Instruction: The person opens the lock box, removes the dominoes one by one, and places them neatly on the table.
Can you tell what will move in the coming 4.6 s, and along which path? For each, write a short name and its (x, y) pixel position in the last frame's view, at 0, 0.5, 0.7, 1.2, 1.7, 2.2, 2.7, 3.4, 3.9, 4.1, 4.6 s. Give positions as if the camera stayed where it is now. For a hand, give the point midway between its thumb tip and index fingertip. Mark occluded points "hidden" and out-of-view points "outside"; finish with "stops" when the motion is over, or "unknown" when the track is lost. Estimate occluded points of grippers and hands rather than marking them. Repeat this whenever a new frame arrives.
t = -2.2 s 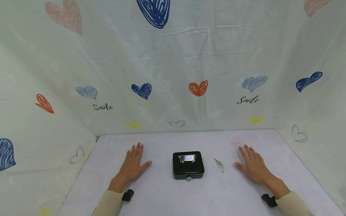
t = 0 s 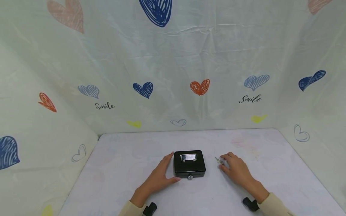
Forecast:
small silver keys on a ring: (221, 162) (220, 162) (221, 161) (221, 161) (220, 162) (219, 163) (214, 166) (199, 180) (193, 179) stops
right hand: (219, 164) (219, 163) (219, 162) (219, 162) (219, 163) (218, 164) (215, 169) (199, 185) (193, 185) stops

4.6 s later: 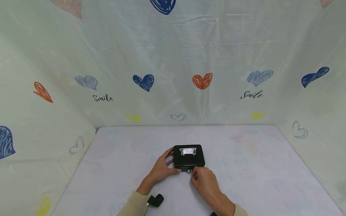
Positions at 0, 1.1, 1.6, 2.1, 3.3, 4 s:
right hand: (192, 179) (192, 175) (191, 175) (189, 171) (189, 179) (190, 179)

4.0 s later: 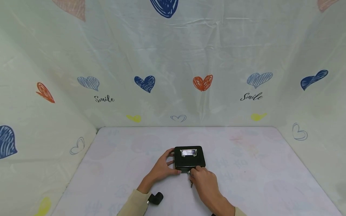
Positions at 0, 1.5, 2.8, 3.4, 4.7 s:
right hand: (190, 179) (200, 175) (199, 160) (199, 157) (198, 157)

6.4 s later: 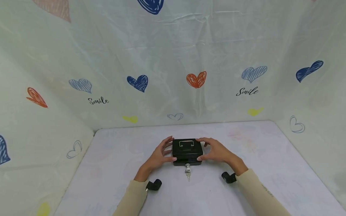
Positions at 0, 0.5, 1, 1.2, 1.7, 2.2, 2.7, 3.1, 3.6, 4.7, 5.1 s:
left hand: (173, 148) (174, 150) (175, 149) (175, 149) (173, 145) (172, 143) stops
right hand: (195, 151) (195, 150) (196, 148) (196, 147) (196, 143) (196, 141) (196, 140) (197, 139) (198, 137) (200, 135) (200, 135)

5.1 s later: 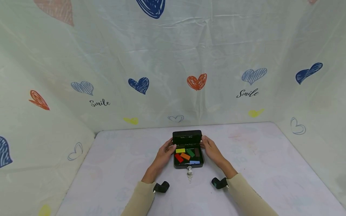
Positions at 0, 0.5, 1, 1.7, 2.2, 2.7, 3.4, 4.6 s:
left hand: (172, 142) (173, 145) (173, 146) (173, 146) (173, 146) (174, 150) (176, 157) (175, 158)
right hand: (201, 137) (199, 137) (197, 140) (198, 141) (198, 143) (199, 146) (200, 150) (188, 156)

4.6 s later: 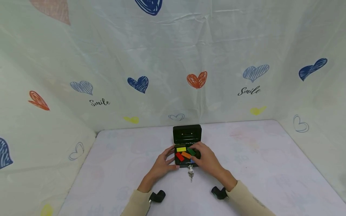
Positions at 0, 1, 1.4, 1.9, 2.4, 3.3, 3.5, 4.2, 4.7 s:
right hand: (188, 155) (179, 158) (178, 158) (177, 158) (178, 157) (178, 159) (178, 159) (177, 158) (180, 156)

